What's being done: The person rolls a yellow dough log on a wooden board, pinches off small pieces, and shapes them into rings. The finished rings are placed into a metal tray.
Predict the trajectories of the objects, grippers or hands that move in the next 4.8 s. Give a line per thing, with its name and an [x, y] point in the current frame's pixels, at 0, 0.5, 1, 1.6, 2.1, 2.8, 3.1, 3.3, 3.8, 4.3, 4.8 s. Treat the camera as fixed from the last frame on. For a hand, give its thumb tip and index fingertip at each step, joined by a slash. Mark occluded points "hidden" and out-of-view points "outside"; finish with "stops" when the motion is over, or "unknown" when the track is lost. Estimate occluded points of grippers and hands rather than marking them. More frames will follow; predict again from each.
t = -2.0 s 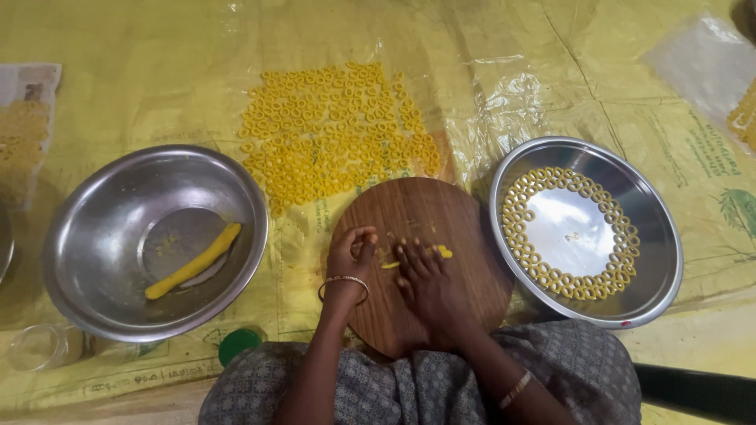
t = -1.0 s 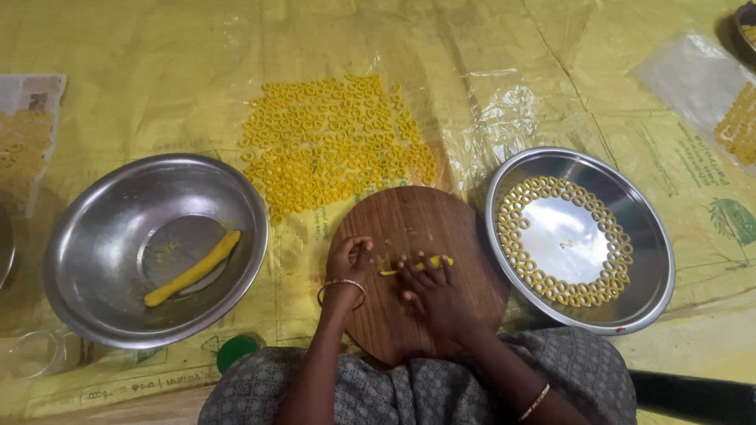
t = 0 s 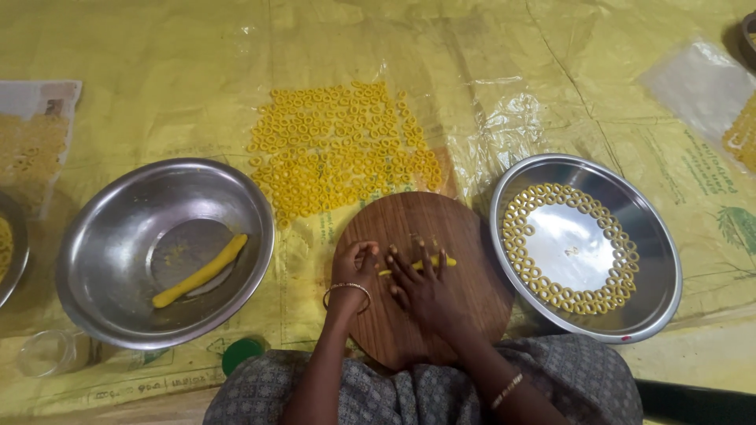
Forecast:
right hand: [392, 289]/[389, 257] [410, 307]/[408, 277] [412, 305]/[412, 272] [412, 307]/[415, 274] [415, 296]/[417, 264] [423, 306]/[424, 274] [419, 275]/[421, 246] [426, 307]/[428, 275] [427, 286]/[425, 255] [425, 265]/[425, 235] [431, 280]/[431, 251]

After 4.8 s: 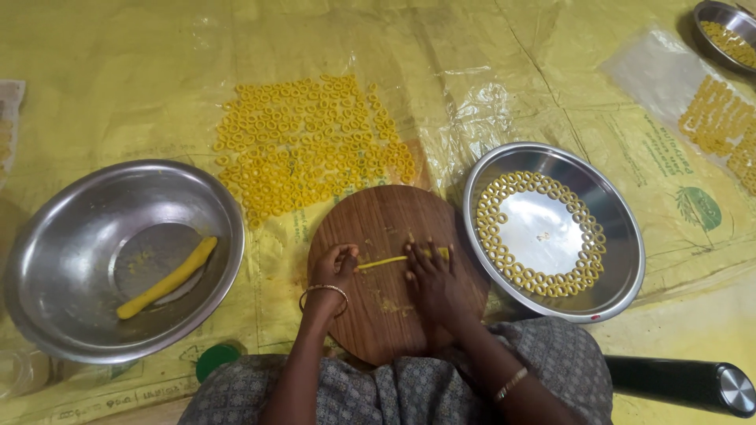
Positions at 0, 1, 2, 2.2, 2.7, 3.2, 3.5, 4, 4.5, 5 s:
yellow dough strand with a thick end: [406, 257] [412, 264] [410, 260] [417, 262] [413, 269] [414, 268] [415, 258] [431, 256] [432, 255] [436, 253]
left hand: [357, 250]/[356, 250] [354, 252]/[356, 253] [354, 253]/[356, 255] [356, 253]/[357, 254] [353, 255]/[354, 257] [351, 258]/[348, 259] [353, 268]/[349, 263] [365, 281]/[372, 262] [385, 264]/[380, 265] [391, 262]/[390, 260]
right hand: [410, 275]/[409, 246] [420, 295]/[420, 264] [419, 283]/[426, 250] [422, 288]/[430, 256] [423, 297]/[428, 266] [426, 297]/[432, 266] [430, 262]/[431, 238] [433, 280]/[425, 273] [399, 282]/[398, 276] [411, 270]/[404, 262]

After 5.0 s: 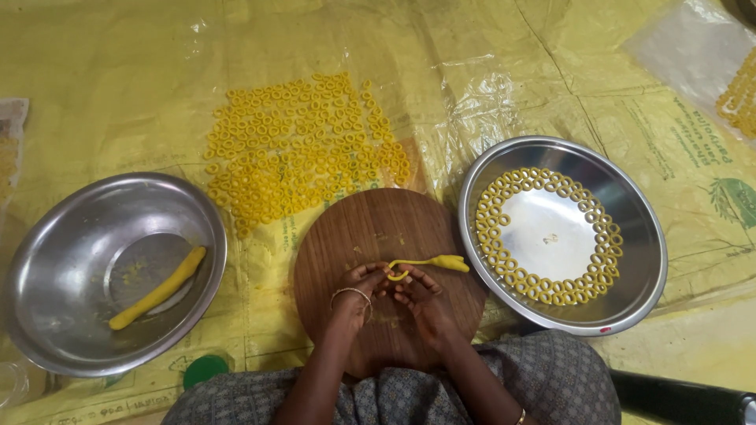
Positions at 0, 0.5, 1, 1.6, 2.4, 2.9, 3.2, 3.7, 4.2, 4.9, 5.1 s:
yellow dough strand with a thick end: [430, 262] [434, 263] [446, 262] [446, 262] [449, 261] stops
right hand: [406, 279]/[400, 269] [402, 280]/[396, 273] [402, 283]/[395, 272] [399, 281]/[391, 265] [390, 291]/[388, 279] [401, 273]/[401, 266] [398, 275]/[398, 268] [403, 275]/[402, 267] stops

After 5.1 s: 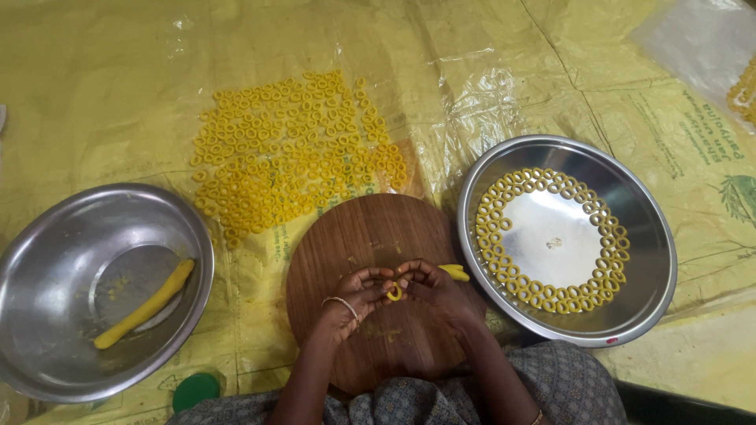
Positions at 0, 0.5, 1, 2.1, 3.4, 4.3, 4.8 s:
yellow dough strand with a thick end: [450, 272] [450, 272] [450, 272] [450, 272] [450, 272] [393, 284] [401, 267]
small yellow dough ring: [395, 292] [396, 291] [397, 277] [529, 235] [511, 235] hidden hidden
left hand: [390, 283]/[391, 274] [393, 283]/[390, 271] [392, 274]/[387, 261] [386, 267]/[386, 262] [390, 275]/[387, 270] [380, 297]/[380, 295] [382, 285]/[380, 284]
right hand: [402, 284]/[399, 273] [403, 282]/[399, 271] [411, 276]/[402, 272] [535, 233]/[535, 233] [521, 228]/[528, 224] [425, 280]/[406, 259] [388, 305]/[389, 299]

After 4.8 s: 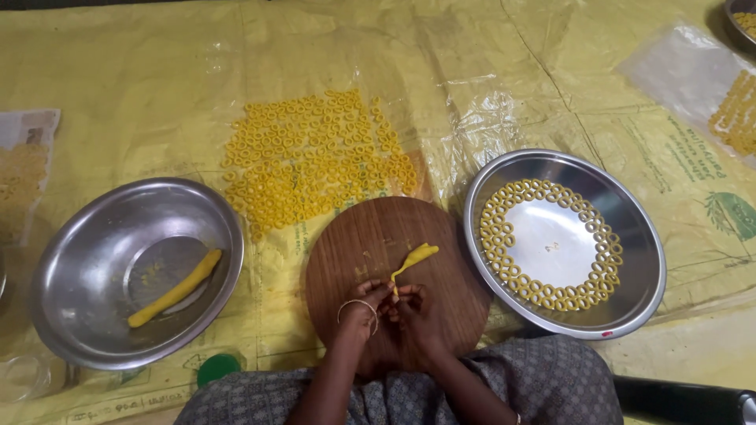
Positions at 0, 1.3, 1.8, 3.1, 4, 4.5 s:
yellow dough strand with a thick end: [411, 260] [414, 257] [416, 257] [425, 250] [422, 256] [418, 256]
small yellow dough ring: hidden hidden [398, 280] [391, 274] [385, 270] [398, 283]
left hand: [389, 283]/[387, 283] [394, 270]/[395, 271] [393, 270]/[398, 272] [394, 276]/[391, 270] [381, 262]/[383, 259] [393, 271]/[397, 272]
right hand: [396, 299]/[397, 294] [411, 284]/[410, 274] [409, 281]/[404, 275] [404, 280]/[400, 268] [398, 291]/[394, 275] [408, 281]/[403, 275]

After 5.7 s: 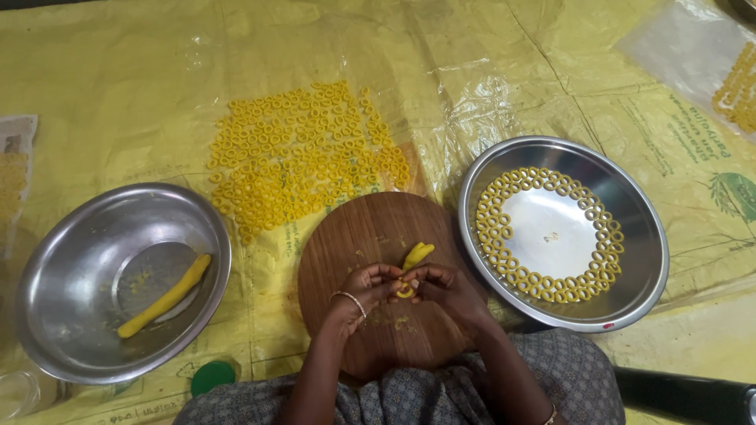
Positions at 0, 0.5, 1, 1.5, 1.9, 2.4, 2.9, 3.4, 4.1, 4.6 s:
small yellow dough ring: [404, 292] [405, 291] [403, 270] stops
left hand: [399, 283]/[400, 273] [403, 289]/[397, 271] [396, 272]/[389, 261] [398, 272]/[395, 261] [396, 267]/[397, 259] [402, 275]/[402, 269] [399, 271]/[402, 265] [403, 273]/[399, 263] stops
right hand: [415, 283]/[405, 280] [412, 284]/[405, 280] [410, 277]/[404, 272] [416, 276]/[409, 271] [422, 274]/[414, 268] [413, 279]/[410, 270] [420, 276]/[411, 270] [420, 277]/[410, 269] [419, 276]/[410, 269] [416, 277]/[416, 265]

